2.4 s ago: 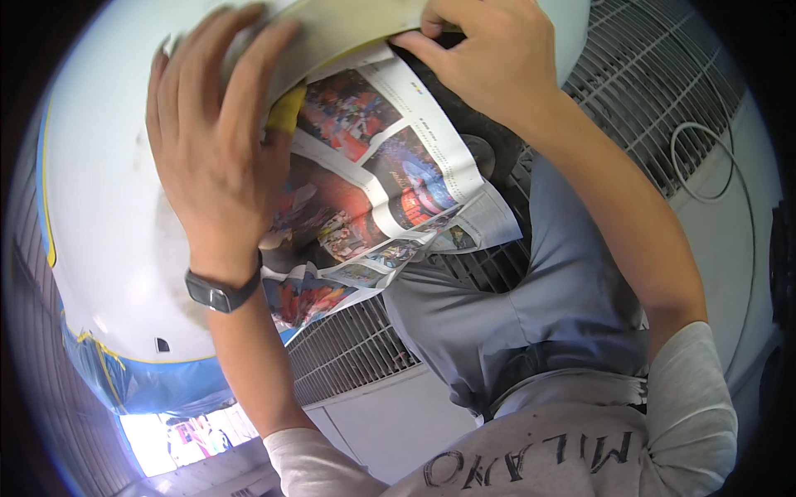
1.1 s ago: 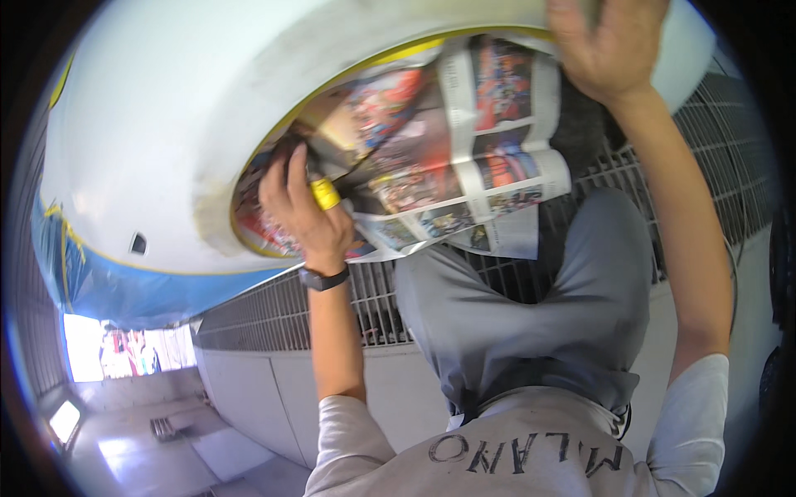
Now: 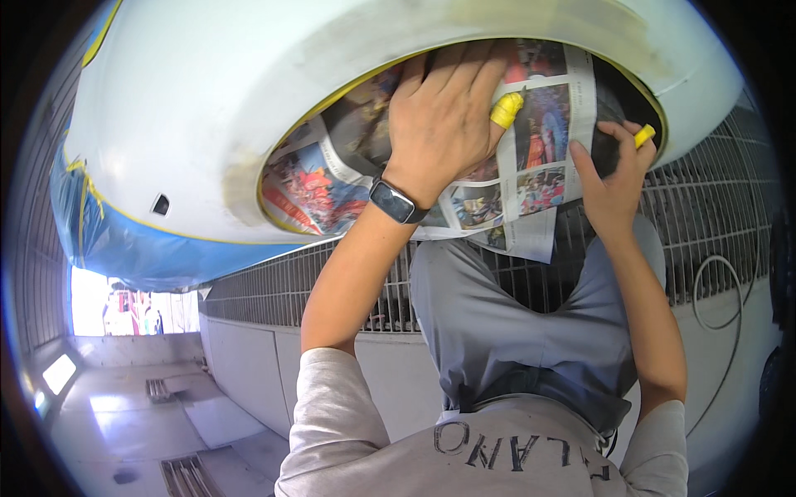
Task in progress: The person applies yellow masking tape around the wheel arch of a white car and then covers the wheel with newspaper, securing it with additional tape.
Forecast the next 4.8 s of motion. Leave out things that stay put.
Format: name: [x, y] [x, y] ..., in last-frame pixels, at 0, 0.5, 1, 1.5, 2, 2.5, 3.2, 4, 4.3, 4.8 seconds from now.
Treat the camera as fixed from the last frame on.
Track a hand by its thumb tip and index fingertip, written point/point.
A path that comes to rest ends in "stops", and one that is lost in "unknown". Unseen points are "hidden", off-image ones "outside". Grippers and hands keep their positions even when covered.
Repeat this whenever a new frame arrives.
newspaper sheet with color photos: [479, 174] [446, 113] [437, 144] [435, 131] [475, 158] [431, 116] [430, 128] [464, 151] stops
yellow masking tape roll: [643, 135] [647, 136] [641, 117] [632, 107] [629, 153] [583, 151] [604, 148] [649, 175] [647, 188] [626, 202]
pale newspaper sheet: [525, 236] [525, 236] [525, 236] [525, 236] [525, 236] [525, 236] [525, 236] [527, 230] [500, 222] [492, 223]
short yellow tape strip: hidden hidden hidden hidden hidden hidden [577, 117] [602, 129] stops
left hand: [508, 108]/[509, 49] [483, 182]/[491, 126] [358, 150]/[311, 114] [506, 201]/[541, 166] [488, 128]/[535, 90] [560, 151]/[578, 130] [559, 126]/[554, 80] [518, 276]/[536, 252] [523, 257]/[526, 228] [543, 249]/[533, 230]
right hand: [575, 145]/[605, 125] [586, 144]/[608, 129] [581, 112]/[597, 100] [565, 107]/[582, 95] [581, 164]/[590, 148] [558, 187]/[550, 169] [580, 143]/[587, 150] [636, 175]/[644, 164] [633, 198]/[642, 181] [611, 213]/[619, 196]

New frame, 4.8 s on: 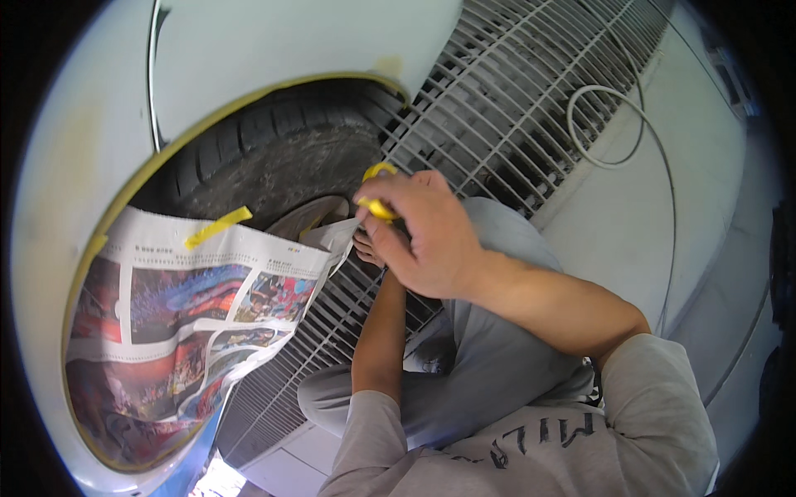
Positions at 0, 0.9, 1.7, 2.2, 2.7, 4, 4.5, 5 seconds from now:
yellow masking tape roll: [381, 191] [558, 437] hidden hidden outside hidden hidden hidden
pale newspaper sheet: [333, 239] hidden hidden hidden hidden [306, 368] stops
left hand: [392, 222]/[370, 213] [383, 462]/[395, 437] outside [502, 476]/[510, 458] [419, 488]/[432, 472] unknown
right hand: [372, 225]/[364, 199] [526, 459]/[528, 431] outside outside outside unknown

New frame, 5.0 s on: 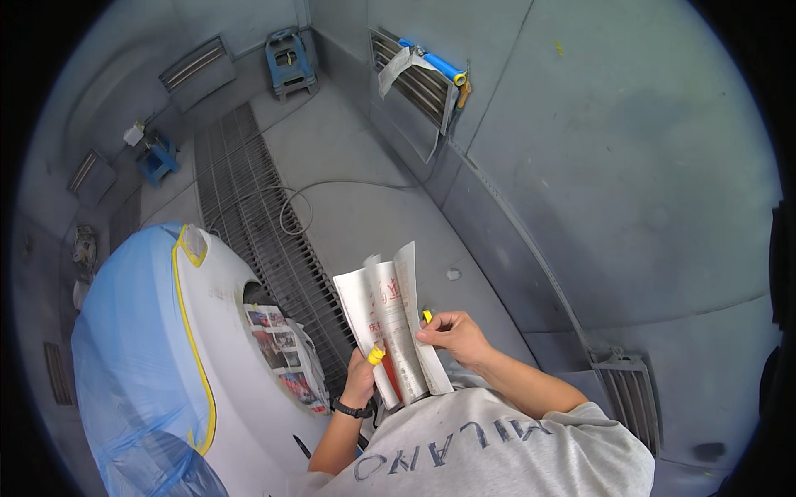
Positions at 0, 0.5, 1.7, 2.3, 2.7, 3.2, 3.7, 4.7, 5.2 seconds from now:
yellow masking tape roll: [428, 317] [471, 235] [437, 217] [451, 189] [459, 174] hidden hidden [484, 192] [436, 137]
folded newspaper with red masthead: [388, 326] [389, 258] [133, 368] [147, 360] stops
large newspaper spread: hidden [451, 233] [412, 223] [393, 232] [436, 193] [450, 172] [430, 237] [414, 196] [420, 199]
left hand: [374, 344]/[384, 334] [373, 293]/[373, 292] [122, 384]/[110, 383] [363, 261]/[367, 248] [422, 294]/[430, 278] [380, 213]/[376, 200] [438, 267]/[438, 244] [284, 205]/[269, 186] [316, 185]/[316, 159]
right hand: [418, 334]/[425, 340] [466, 242]/[453, 237] [424, 234]/[429, 218] [422, 231]/[424, 230] [455, 191]/[449, 180] [493, 163]/[485, 160] [459, 224]/[451, 232] [474, 201]/[482, 204] [424, 154]/[423, 144]

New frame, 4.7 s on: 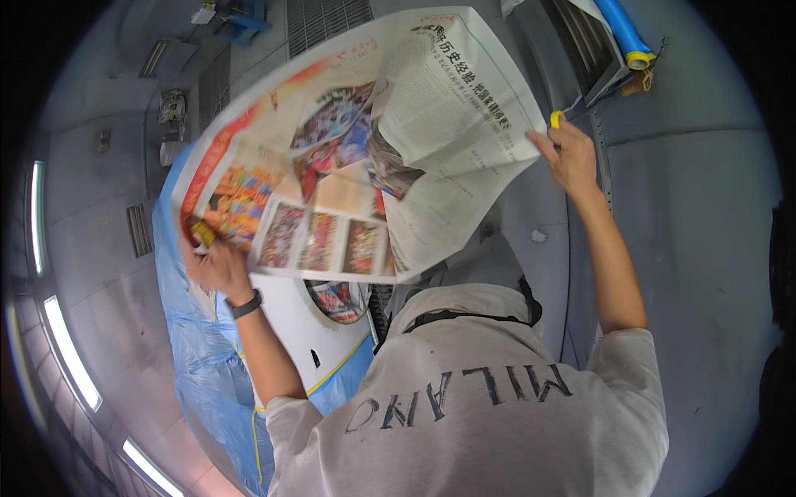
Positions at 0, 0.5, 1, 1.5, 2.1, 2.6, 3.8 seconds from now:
yellow masking tape roll: [556, 121] [422, 32] [411, 225] [450, 244] [520, 202] hidden hidden
large newspaper spread: [367, 155] [337, 185] [394, 199] [417, 222] [447, 219] [368, 182] [456, 140]
left hand: [197, 225]/[181, 212] [157, 271]/[145, 251] [393, 274]/[387, 243] [422, 292]/[429, 274] [368, 266]/[375, 252] [221, 211]/[220, 197] [164, 179]/[154, 167]
right hand: [532, 135]/[552, 140] [391, 72]/[394, 52] [418, 254]/[417, 246] [458, 274]/[457, 265] [506, 233]/[514, 222] [606, 137]/[620, 163] [549, 32]/[615, 92]

